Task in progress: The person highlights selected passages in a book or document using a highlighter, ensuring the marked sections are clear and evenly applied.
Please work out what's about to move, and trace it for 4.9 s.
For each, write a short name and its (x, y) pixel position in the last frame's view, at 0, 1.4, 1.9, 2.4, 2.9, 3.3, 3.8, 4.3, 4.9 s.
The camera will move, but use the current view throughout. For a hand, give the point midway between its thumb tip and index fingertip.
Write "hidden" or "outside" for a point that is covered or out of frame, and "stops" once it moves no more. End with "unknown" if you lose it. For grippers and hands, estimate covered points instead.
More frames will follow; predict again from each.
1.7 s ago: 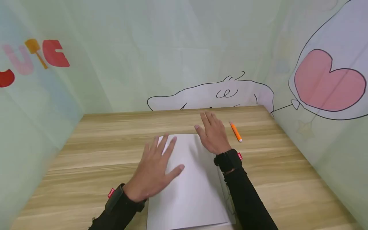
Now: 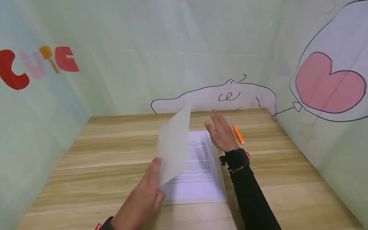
white document folder: (183, 163) (153, 160) (155, 164) stops
orange highlighter: (238, 135) (238, 135) (238, 135) (238, 135) (238, 135) (238, 135) (235, 133) (237, 127) (228, 116)
clear highlighter cap: (233, 126) (233, 126) (233, 126) (233, 126) (233, 126) (232, 126) (231, 125) (230, 130) (216, 121)
left hand: (153, 173) (104, 168) (135, 174) (161, 155) (165, 159) (167, 159) (168, 158) (170, 160) (175, 161)
right hand: (201, 117) (190, 156) (190, 155) (190, 156) (190, 155) (220, 128) (233, 138) (237, 126) (230, 112)

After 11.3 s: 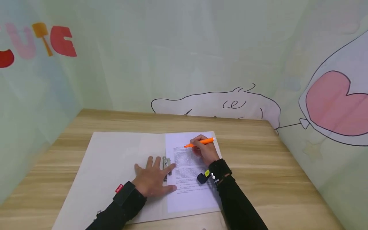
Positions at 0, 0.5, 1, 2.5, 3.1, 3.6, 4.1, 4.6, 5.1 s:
orange highlighter: (200, 142) (197, 141) (193, 143) (188, 145) stops
right hand: (184, 141) (182, 142) (179, 142) (176, 145) stops

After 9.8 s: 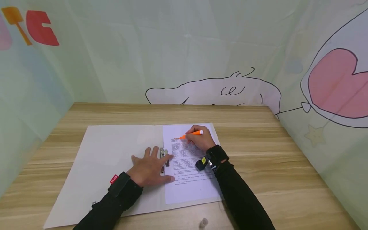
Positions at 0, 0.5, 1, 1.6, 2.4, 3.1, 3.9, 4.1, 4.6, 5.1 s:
orange highlighter: (191, 135) (192, 134) (194, 134) (195, 134) (196, 134) (197, 133) (198, 134) stops
right hand: (179, 135) (180, 135) (181, 135) (182, 135) (183, 135) (185, 135) (186, 134) stops

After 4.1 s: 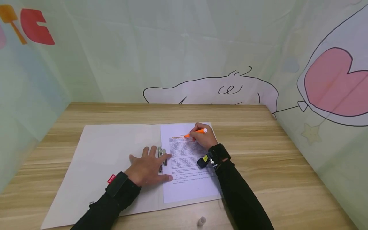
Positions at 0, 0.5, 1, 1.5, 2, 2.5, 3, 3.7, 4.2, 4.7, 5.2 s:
orange highlighter: (196, 133) (197, 133) (198, 133) (199, 134) (201, 136) (202, 137) stops
left hand: (165, 165) (165, 165) (165, 165) (165, 165) (166, 167) (167, 169) stops
right hand: (185, 134) (185, 134) (186, 134) (187, 134) (189, 136) (190, 137) stops

